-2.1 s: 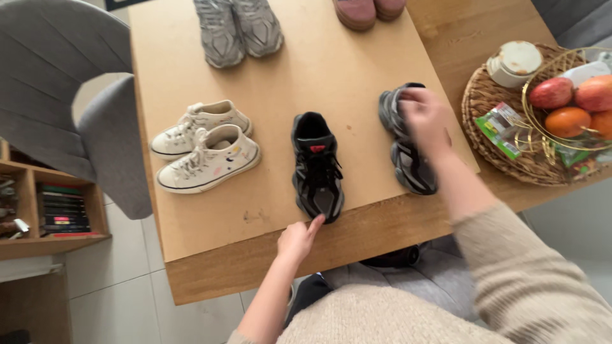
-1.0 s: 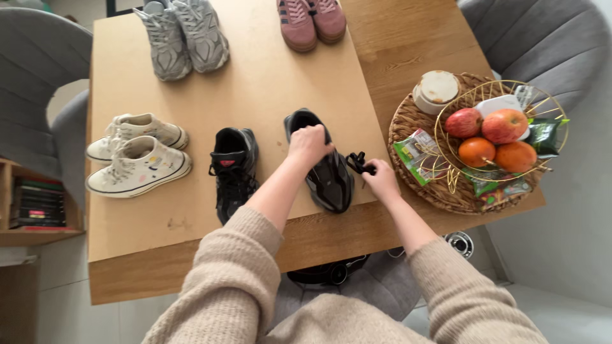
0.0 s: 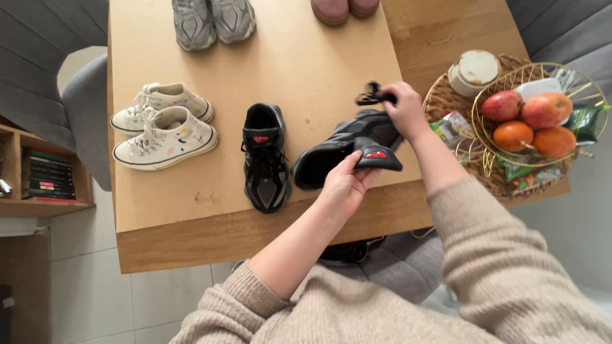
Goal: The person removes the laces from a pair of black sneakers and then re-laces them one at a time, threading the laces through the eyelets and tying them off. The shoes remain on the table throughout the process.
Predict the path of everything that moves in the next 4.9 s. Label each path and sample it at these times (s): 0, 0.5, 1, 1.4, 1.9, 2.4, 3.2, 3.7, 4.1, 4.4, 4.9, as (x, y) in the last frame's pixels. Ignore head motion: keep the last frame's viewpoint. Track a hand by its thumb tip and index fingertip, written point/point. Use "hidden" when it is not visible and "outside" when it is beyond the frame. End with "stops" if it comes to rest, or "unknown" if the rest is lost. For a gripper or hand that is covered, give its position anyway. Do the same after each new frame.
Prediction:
black and grey sneaker: (346, 151) (333, 153) (334, 146) (334, 146) (334, 146) (345, 175) (343, 173) (342, 173) (339, 175) (338, 188) (338, 188)
black shoelace: (375, 96) (372, 99) (369, 127) (369, 127) (369, 127) (381, 160) (372, 166) (370, 163) (371, 155) (368, 143) (347, 163)
large tan board: (251, 81) (251, 81) (248, 89) (257, 95) (257, 95) (258, 105) stops
left hand: (357, 152)/(366, 152) (296, 164)/(310, 165) (150, 214)/(105, 226) (161, 214)/(109, 220) (160, 193)/(123, 185) (347, 161)/(354, 128) (341, 196)/(354, 163) (354, 181)/(354, 177) (347, 190)/(350, 183) (360, 142)/(365, 139) (310, 96)/(312, 85)
right hand: (386, 102)/(382, 95) (374, 110)/(374, 99) (390, 172)/(414, 153) (394, 180)/(415, 162) (381, 189)/(401, 163) (386, 171)/(385, 173) (366, 172)/(371, 176) (366, 171)/(371, 177) (372, 162)/(370, 166) (382, 156)/(376, 146) (470, 98)/(451, 100)

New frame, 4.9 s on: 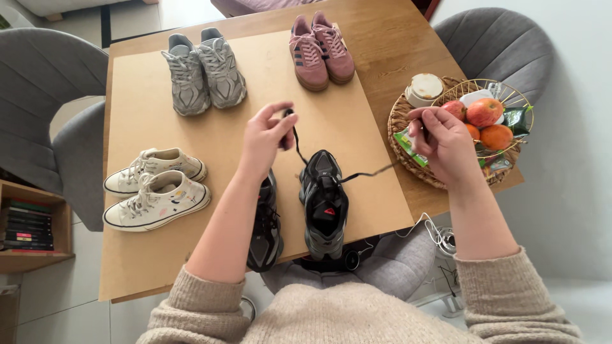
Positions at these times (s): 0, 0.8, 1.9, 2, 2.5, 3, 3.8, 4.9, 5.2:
black and grey sneaker: (324, 204) (324, 204) (324, 204) (324, 204) (327, 190) (329, 181) (327, 178) (319, 178) (319, 178)
black shoelace: (330, 179) (342, 193) (321, 150) (321, 147) (331, 132) (333, 118) (327, 118) (305, 99) (305, 97)
left hand: (292, 120)/(293, 110) (321, 105)/(322, 105) unknown
right hand: (428, 112)/(412, 115) (388, 89)/(370, 99) (492, 41)/(481, 57) (442, 86)/(437, 100) (358, 164)/(355, 165) (355, 161)/(349, 163) (346, 177)/(347, 174) (337, 168)/(336, 164) (338, 167)/(334, 164)

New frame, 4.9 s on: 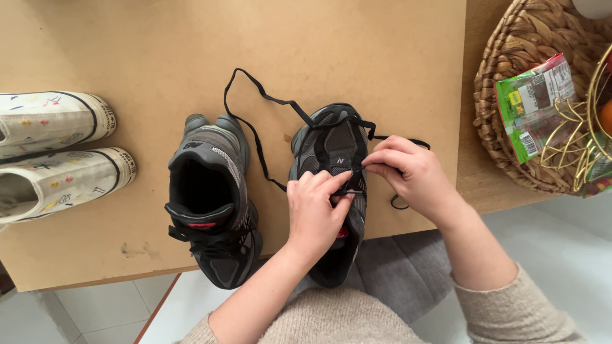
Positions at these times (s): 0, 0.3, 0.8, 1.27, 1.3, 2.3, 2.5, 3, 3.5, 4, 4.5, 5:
black and grey sneaker: (330, 189) (330, 192) (334, 198) (343, 207) (345, 209) (346, 288) (340, 272) (337, 221) (338, 205) (337, 212) (337, 222) (333, 252)
black shoelace: (330, 117) (331, 117) (334, 120) (341, 118) (343, 119) (354, 182) (347, 159) (342, 130) (342, 121) (343, 121) (345, 119) (345, 131)
left hand: (352, 195)/(350, 175) (352, 196)/(349, 175) (348, 194)/(352, 177) (349, 175)/(348, 177) (350, 175)/(349, 177) (344, 301)/(334, 278) (326, 203)/(314, 198) (318, 171)/(316, 168) (313, 170)/(321, 165) (328, 165)/(323, 166) (335, 181)/(322, 163) (327, 184)/(323, 166)
right hand: (369, 168)/(368, 161) (372, 172)/(365, 165) (369, 171)/(368, 162) (365, 216)/(367, 175) (366, 217)/(369, 174) (360, 234)/(352, 240) (356, 227)/(352, 225) (336, 196)/(346, 180) (332, 192)/(340, 176) (345, 183)/(339, 173) (342, 184)/(341, 172) (338, 201)/(346, 202)

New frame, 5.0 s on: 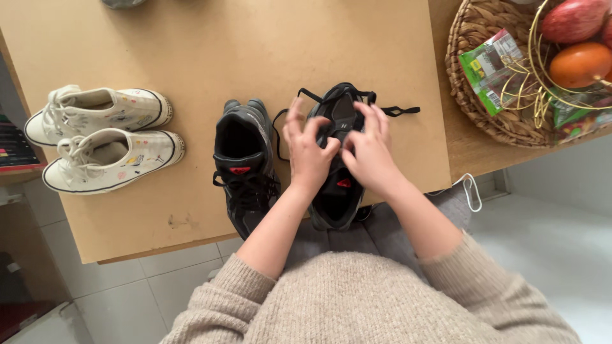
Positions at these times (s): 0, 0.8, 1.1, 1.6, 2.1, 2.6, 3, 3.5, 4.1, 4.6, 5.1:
black and grey sneaker: (338, 156) (350, 192) (353, 197) (352, 211) (354, 232) (345, 228) outside (334, 185) (340, 176) (349, 171) (361, 199)
black shoelace: (340, 94) (359, 103) (360, 98) (350, 97) (362, 132) hidden (504, 287) (461, 262) hidden outside (538, 226)
left hand: (332, 140)/(327, 125) (355, 188)/(349, 187) (350, 173)/(345, 173) (342, 163)/(333, 160) (362, 195)/(361, 190) unknown
right hand: (343, 153)/(349, 152) (368, 181)/(369, 164) (368, 181)/(368, 165) (365, 186)/(365, 170) (351, 185)/(362, 164) (360, 178)/(367, 161) (405, 141)/(399, 142) unknown

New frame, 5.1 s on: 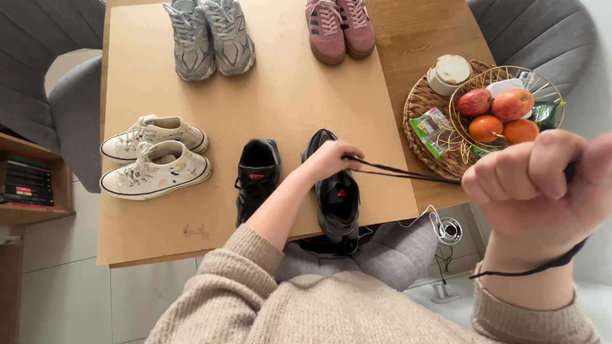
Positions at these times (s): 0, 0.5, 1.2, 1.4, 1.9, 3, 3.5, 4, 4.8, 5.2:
black and grey sneaker: (334, 187) (332, 178) (331, 168) (332, 170) (332, 166) (330, 165) (330, 167) (330, 167) (326, 188) (331, 197)
black shoelace: (421, 177) (335, 150) (344, 152) (341, 148) (336, 156) (334, 148) (333, 151) (337, 148) (237, 122) (335, 138)
left hand: (355, 160)/(358, 151) (183, 59)/(180, 61) (343, 164)/(333, 166) (344, 164)/(333, 158) (344, 164)/(334, 155) (343, 164)/(335, 156) (335, 161)/(335, 155) (329, 158)/(328, 156) (67, 71)/(94, 44) (342, 118)/(346, 110)
right hand: outside/(553, 195) (493, 114)/(487, 117) (381, 99)/(376, 107) (361, 149)/(353, 150) (342, 156)/(345, 155) (346, 147)/(346, 144) (345, 153)/(345, 150) (345, 176)/(359, 161) (342, 186)/(351, 177) (332, 181)/(351, 143)

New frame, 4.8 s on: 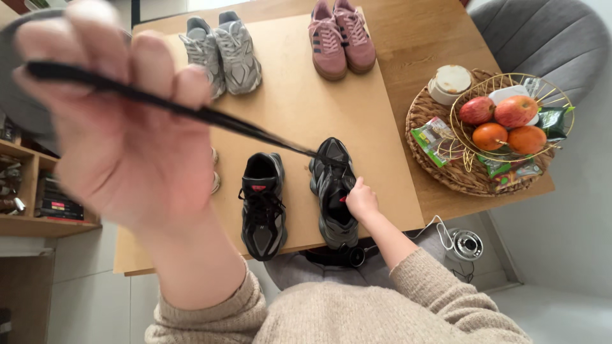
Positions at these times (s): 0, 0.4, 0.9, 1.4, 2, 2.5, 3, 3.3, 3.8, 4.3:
black and grey sneaker: (335, 193) (337, 201) (337, 180) (334, 159) (332, 150) (333, 148) (335, 150) (332, 147) (336, 162) (341, 165)
black shoelace: (239, 127) (335, 143) (346, 163) (337, 149) (340, 152) (339, 147) (340, 149) (337, 150) (359, 161) (394, 177)
left hand: (104, 88)/(125, 66) (341, 124)/(345, 117) (312, 118)/(314, 121) (320, 146)/(323, 143) (327, 157)/(324, 160) (327, 156)/(329, 154) (335, 155)/(332, 151) (340, 178)/(327, 157) (337, 181)/(325, 155) (340, 178)/(338, 152)
right hand: (351, 192)/(360, 183) (339, 186)/(358, 149) (394, 151)/(401, 140) (334, 163)/(343, 161) (338, 164)/(340, 160) (338, 162)/(340, 158) (341, 162)/(340, 158) (341, 160)/(342, 157) (452, 198)/(447, 189) (526, 210)/(511, 193)

